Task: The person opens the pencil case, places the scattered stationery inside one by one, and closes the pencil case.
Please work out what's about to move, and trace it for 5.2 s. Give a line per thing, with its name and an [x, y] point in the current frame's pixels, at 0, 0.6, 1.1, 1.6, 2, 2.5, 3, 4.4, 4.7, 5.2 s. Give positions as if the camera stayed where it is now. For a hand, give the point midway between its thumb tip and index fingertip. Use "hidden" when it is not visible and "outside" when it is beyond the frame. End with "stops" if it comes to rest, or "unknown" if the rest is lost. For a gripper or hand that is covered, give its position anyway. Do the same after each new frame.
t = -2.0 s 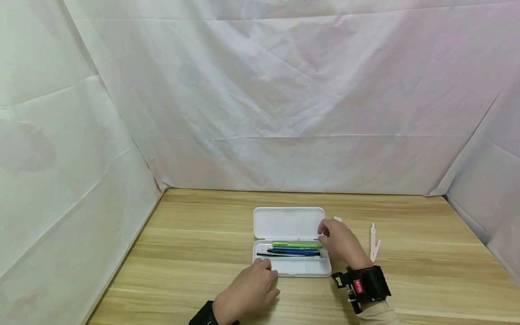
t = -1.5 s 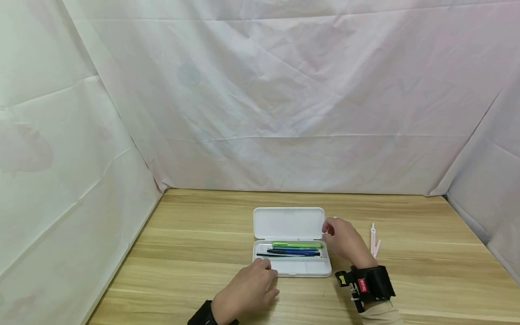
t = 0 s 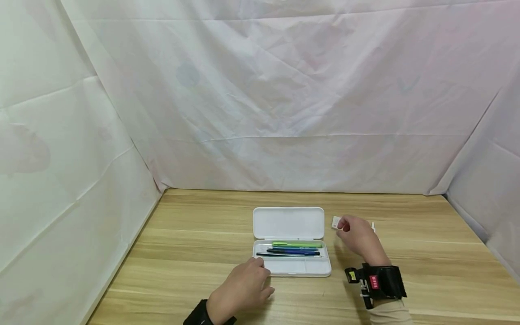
pink drawing compass: hidden hidden hidden hidden hidden [373, 242] [364, 241] [362, 239] [360, 239] [357, 237]
right hand: [339, 234] [347, 234] [356, 238] [359, 246] [369, 249] [372, 253] [370, 246] [363, 252] [362, 251] [358, 247]

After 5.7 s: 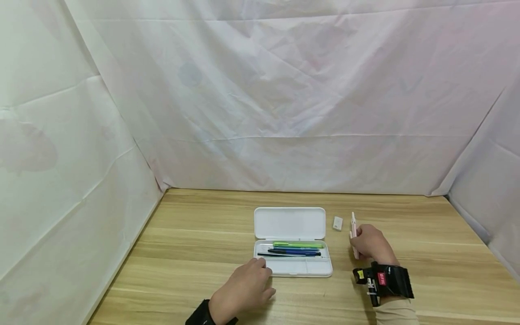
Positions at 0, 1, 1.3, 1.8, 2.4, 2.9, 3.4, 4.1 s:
pink drawing compass: [354, 235] [350, 230] [349, 229] [346, 226] [344, 223] [341, 221] [341, 221] hidden
right hand: [355, 245] [351, 239] [350, 238] [348, 235] [344, 230] stops

